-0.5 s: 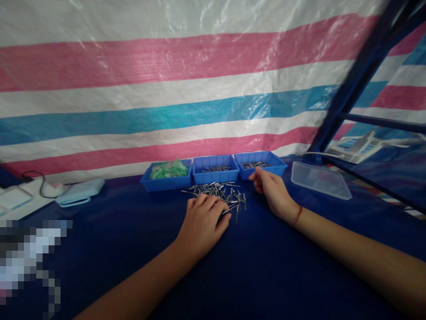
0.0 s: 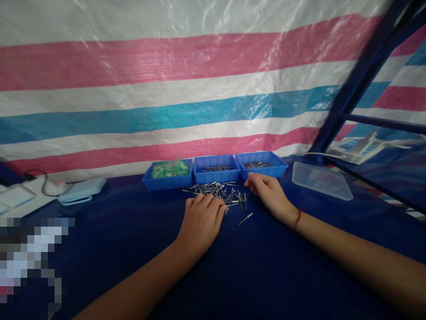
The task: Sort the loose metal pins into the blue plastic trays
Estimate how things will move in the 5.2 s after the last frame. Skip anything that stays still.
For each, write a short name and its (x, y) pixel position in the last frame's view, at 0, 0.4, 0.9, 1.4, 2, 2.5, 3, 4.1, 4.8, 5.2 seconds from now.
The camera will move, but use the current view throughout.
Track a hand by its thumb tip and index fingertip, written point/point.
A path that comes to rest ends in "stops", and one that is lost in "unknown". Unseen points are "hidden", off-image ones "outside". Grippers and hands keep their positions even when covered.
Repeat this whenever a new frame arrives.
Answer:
silver metal pin: (246, 219) (246, 219) (246, 219) (246, 219) (246, 219) (231, 211) (221, 206) (230, 197) hidden hidden
left hand: (224, 206)/(224, 209) (220, 201)/(222, 203) (227, 205)/(228, 201) (225, 203)/(224, 197) (242, 228)/(242, 223) (228, 211)/(227, 213) (228, 207)/(227, 203) (222, 200)/(224, 201) (207, 198)/(213, 193) (215, 204)/(216, 202)
right hand: (248, 174)/(246, 187) (233, 198)/(231, 196) (233, 200)/(230, 199) (232, 202)/(228, 205) (255, 167)/(250, 178) (238, 191)/(236, 199) (229, 210)/(227, 216) (237, 199)/(231, 197) (246, 182)/(246, 171) (241, 190)/(238, 181)

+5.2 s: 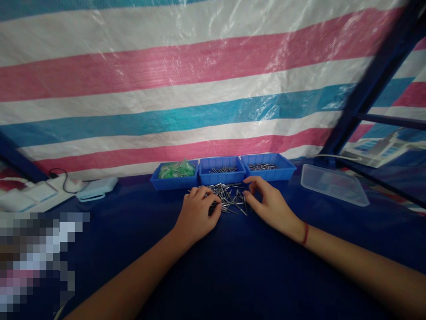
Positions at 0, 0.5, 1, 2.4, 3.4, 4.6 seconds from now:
silver metal pin: hidden (231, 205) (233, 201) (273, 169) hidden hidden
left hand: (219, 205)/(221, 203) (222, 202)/(223, 203) (230, 204)/(232, 205) (222, 203)/(225, 198) (224, 208)/(224, 208) (228, 204)/(229, 205)
right hand: (246, 192)/(244, 183) (242, 198)/(237, 192) (237, 200)/(233, 200) (272, 166)/(271, 174) (239, 204)/(233, 203) (234, 214)/(230, 217)

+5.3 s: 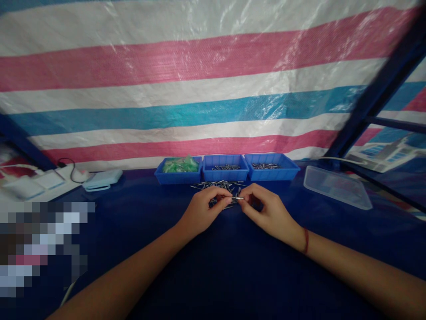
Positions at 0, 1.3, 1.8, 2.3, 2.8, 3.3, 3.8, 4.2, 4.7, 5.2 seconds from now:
silver metal pin: hidden hidden hidden (233, 195) (235, 201) (232, 198) (266, 164) hidden hidden hidden
right hand: (241, 201)/(241, 203) (244, 194)/(241, 193) (244, 195)/(239, 196) (240, 198)/(238, 198) (240, 201)/(237, 203) (238, 201)/(235, 202) (266, 166)/(263, 175) (255, 177)/(253, 189) (239, 200)/(238, 200) (240, 202)/(238, 202)

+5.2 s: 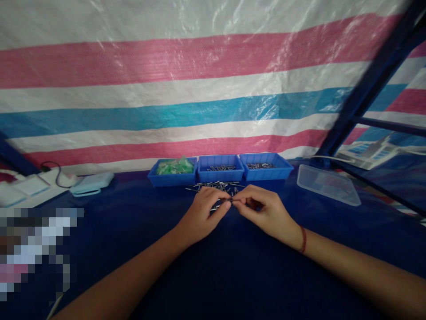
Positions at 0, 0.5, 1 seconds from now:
silver metal pin: (232, 200) (231, 202) (262, 167)
left hand: (228, 204)/(231, 200) (228, 204)/(228, 203) (220, 200)/(222, 198)
right hand: (236, 203)/(234, 203) (235, 204)/(231, 206) (263, 163)/(260, 175)

